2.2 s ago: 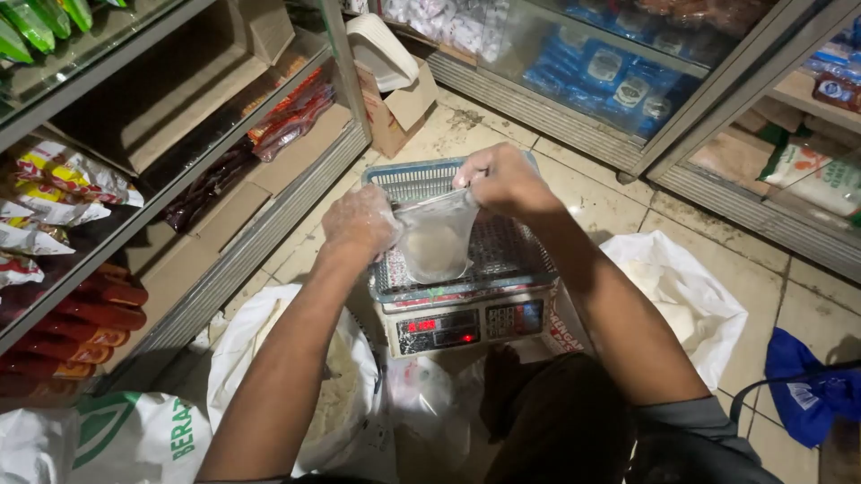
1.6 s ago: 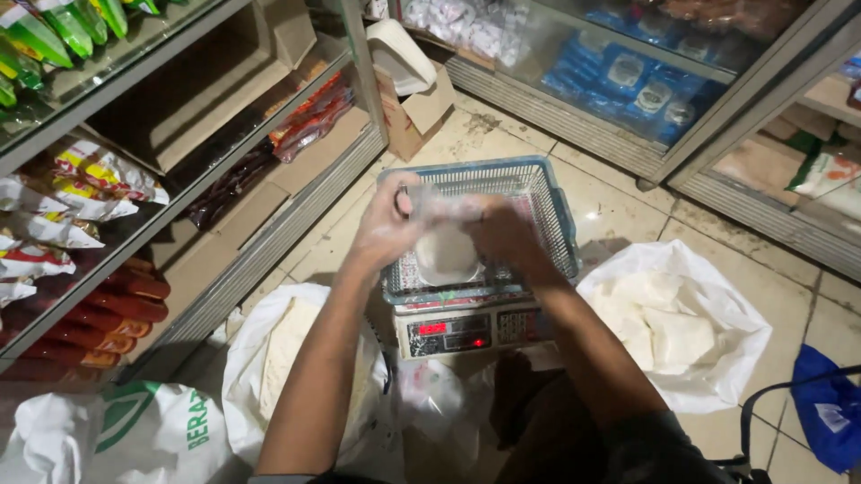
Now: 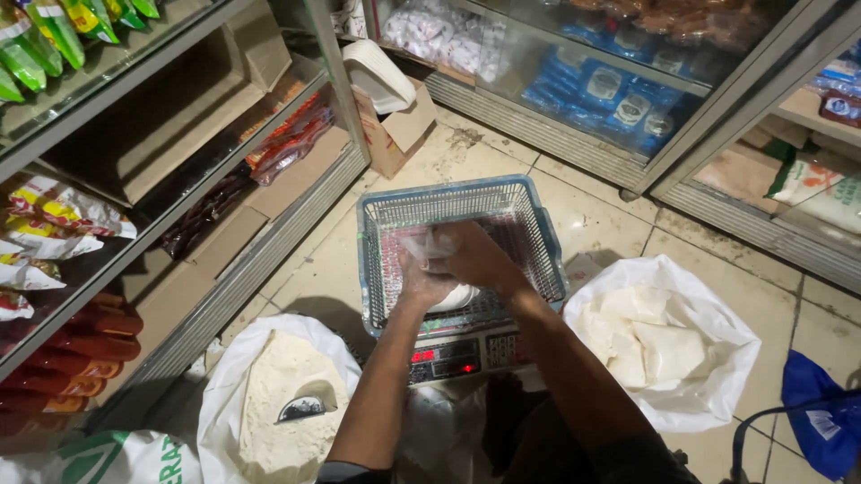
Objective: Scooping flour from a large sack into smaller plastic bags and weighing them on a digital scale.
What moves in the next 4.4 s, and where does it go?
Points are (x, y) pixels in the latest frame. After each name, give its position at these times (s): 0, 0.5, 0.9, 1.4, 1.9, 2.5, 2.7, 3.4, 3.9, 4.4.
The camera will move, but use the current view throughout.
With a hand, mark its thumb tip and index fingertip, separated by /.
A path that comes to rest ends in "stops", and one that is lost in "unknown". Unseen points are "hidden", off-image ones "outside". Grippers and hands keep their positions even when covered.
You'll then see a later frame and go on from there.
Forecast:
small plastic bag of flour: (451, 288) (449, 285) (452, 289) (439, 300) (443, 295) (437, 252) (437, 254) (443, 268) (448, 278) (439, 277)
left hand: (414, 239)/(426, 240) (436, 243)/(441, 238) (452, 254)/(449, 242) (423, 230)/(435, 232) (461, 254)/(446, 263) (456, 251)/(449, 239) (449, 244)/(444, 239) (452, 257)/(449, 241) (448, 239)/(443, 235) (456, 266)/(444, 259)
right hand: (422, 268)/(430, 255) (454, 252)/(443, 234) (459, 271)/(443, 242) (425, 268)/(416, 258) (431, 247)/(423, 264) (419, 305)/(411, 309) (409, 329)/(405, 331) (451, 254)/(446, 274) (420, 239)/(414, 198) (469, 235)/(482, 238)

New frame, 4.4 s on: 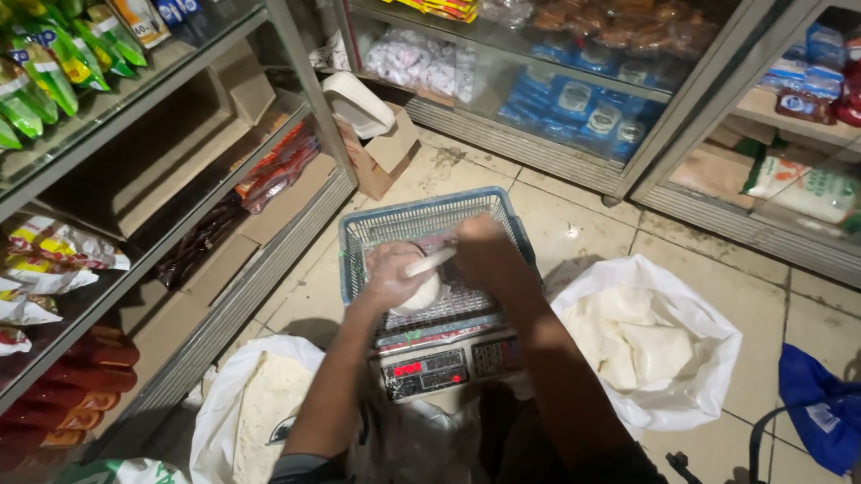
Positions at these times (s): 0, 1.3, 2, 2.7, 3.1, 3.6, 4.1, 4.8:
small plastic bag of flour: (418, 288) (386, 282) (407, 268) (421, 283) stops
left hand: (434, 276)/(423, 270) (387, 235)/(393, 236) (412, 242)/(411, 239) (413, 263)/(410, 241) (419, 263)/(405, 239) (422, 262)/(408, 244) (420, 259)/(421, 250) (410, 266)/(420, 254)
right hand: (445, 246)/(458, 248) (387, 241)/(404, 251) (410, 263)/(415, 266) (425, 261)/(430, 241) (429, 260)/(432, 248) (428, 260)/(433, 251) (427, 265)/(428, 270) (418, 254)/(426, 257)

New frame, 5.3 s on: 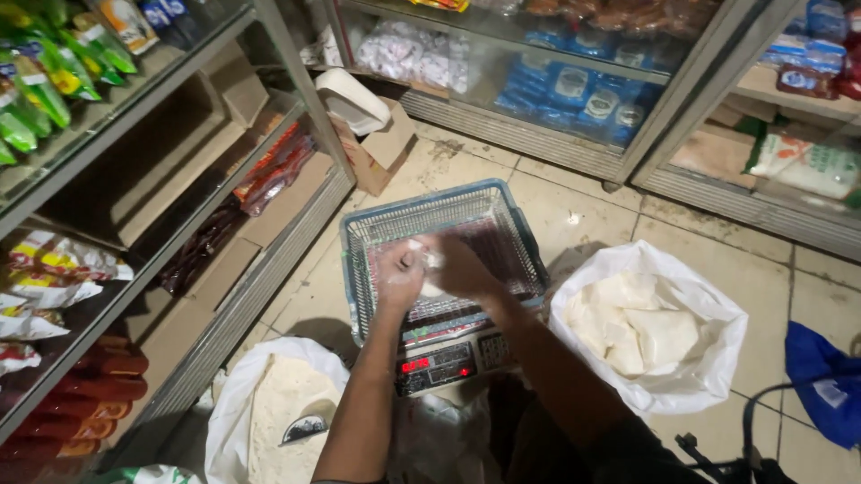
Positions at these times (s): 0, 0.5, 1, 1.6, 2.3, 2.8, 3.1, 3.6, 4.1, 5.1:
small plastic bag of flour: (429, 280) (420, 271) (429, 263) (435, 258) (538, 289) (631, 333) (627, 330) (594, 329) (598, 324) hidden
left hand: (423, 256)/(425, 264) (423, 258)/(430, 264) (431, 263)/(432, 281) (423, 257)/(423, 267) (545, 290)/(483, 243) (624, 323)/(577, 290) (622, 306)/(586, 288) (590, 305)/(559, 294) (578, 287)/(570, 290) (564, 396)/(555, 385)
right hand: (419, 265)/(415, 258) (419, 258)/(416, 253) (415, 264)/(420, 246) (424, 244)/(424, 249) (562, 286)/(553, 248) (653, 281)/(665, 300) (646, 311)/(651, 313) (596, 346)/(607, 325) (572, 340)/(584, 316) (557, 353)/(557, 353)

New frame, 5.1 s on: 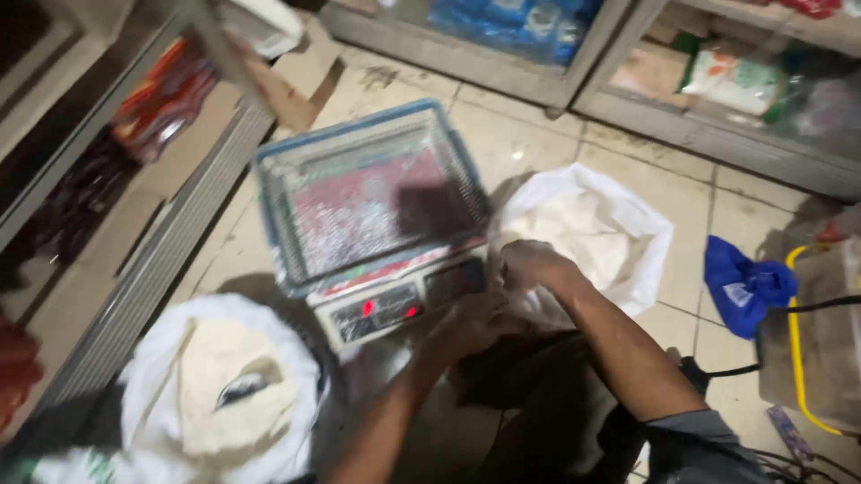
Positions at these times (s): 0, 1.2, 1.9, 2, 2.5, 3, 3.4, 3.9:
clear plastic bag: hidden hidden (380, 375) (381, 393) (299, 389) (187, 408) (164, 410) (73, 351)
left hand: (517, 323)/(508, 313) (178, 415)/(167, 389) (204, 411)/(207, 374) (221, 423)/(223, 377) (214, 402)/(212, 385) (92, 426)/(109, 432) (65, 422)/(94, 416) (10, 454)/(55, 396)
right hand: (511, 280)/(510, 280) (378, 376)/(380, 359) (385, 356)/(384, 343) (372, 355)/(358, 342) (308, 326)/(313, 325) (180, 338)/(174, 347) (154, 336)/(161, 350) (110, 283)/(130, 293)

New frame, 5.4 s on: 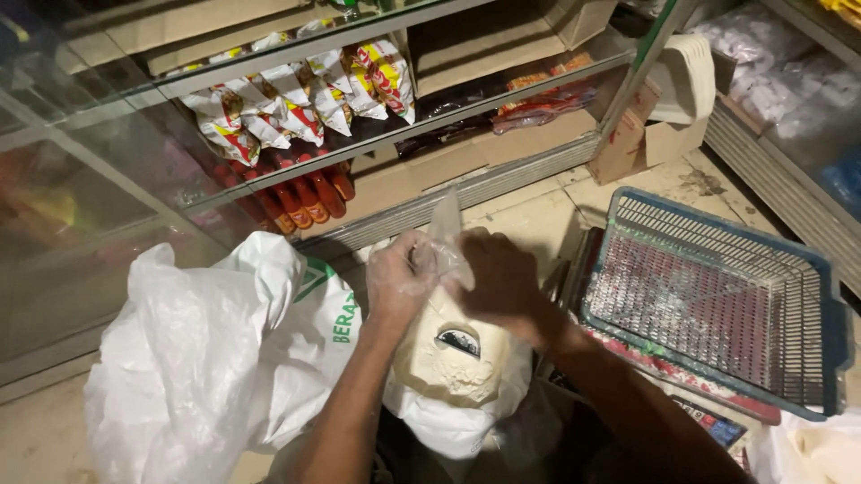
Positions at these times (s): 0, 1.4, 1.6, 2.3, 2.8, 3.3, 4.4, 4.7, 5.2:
clear plastic bag: (441, 249) (447, 258) (434, 257) (419, 266) (428, 275) (379, 256) (401, 261) (410, 269) (447, 275)
metal flour scoop: (459, 342) (459, 342) (459, 342) (459, 342) (459, 342) (441, 311) (411, 328) (436, 326) (484, 274)
left hand: (430, 250)/(430, 253) (408, 231)/(409, 253) (404, 219)/(405, 253) (402, 265)/(396, 244) (404, 261)/(405, 240) (345, 246)/(357, 239) (375, 238)/(378, 248) (386, 241)/(385, 255) (414, 257)/(416, 269)
right hand: (452, 282)/(458, 249) (478, 229)/(486, 246) (446, 272)/(457, 245) (473, 265)/(441, 250) (438, 289)/(438, 246) (464, 310)/(458, 301) (436, 335)/(427, 315) (474, 338)/(463, 324) (530, 281)/(527, 254)

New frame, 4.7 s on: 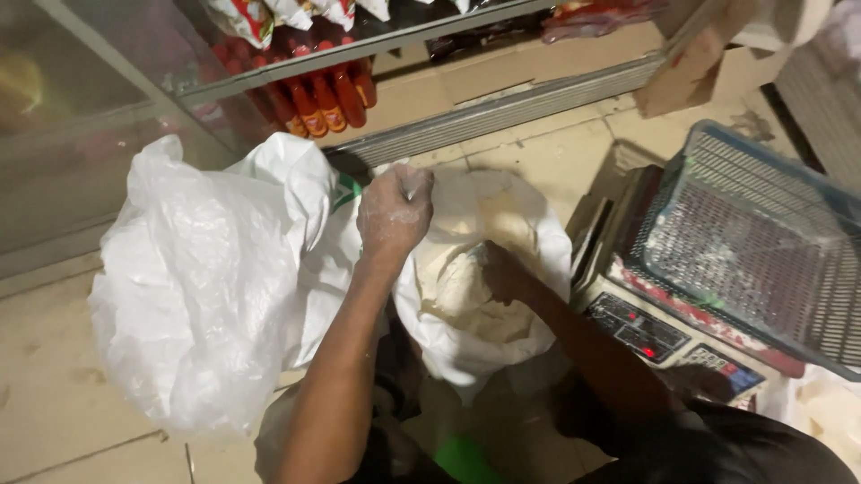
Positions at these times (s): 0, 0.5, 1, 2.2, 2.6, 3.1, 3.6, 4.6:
clear plastic bag: (451, 208) (486, 218) (494, 230) (475, 213) (461, 194) (467, 197) (465, 198) (478, 206)
metal flour scoop: (467, 273) (558, 225) (502, 210) (513, 222) (485, 209) (472, 273) (485, 220) (518, 232)
left hand: (426, 174)/(420, 189) (452, 194)/(450, 207) (478, 209)/(478, 216) (438, 176)/(451, 181) (427, 164)/(440, 167) (429, 165)/(439, 171) (424, 169)/(434, 181) (433, 166)/(440, 173)
right hand: (491, 281)/(479, 265) (581, 233)/(578, 201) (522, 221)/(514, 194) (528, 219)/(526, 215) (494, 210)/(492, 210) (490, 287)/(485, 267) (485, 225)/(485, 216) (534, 246)/(535, 240)

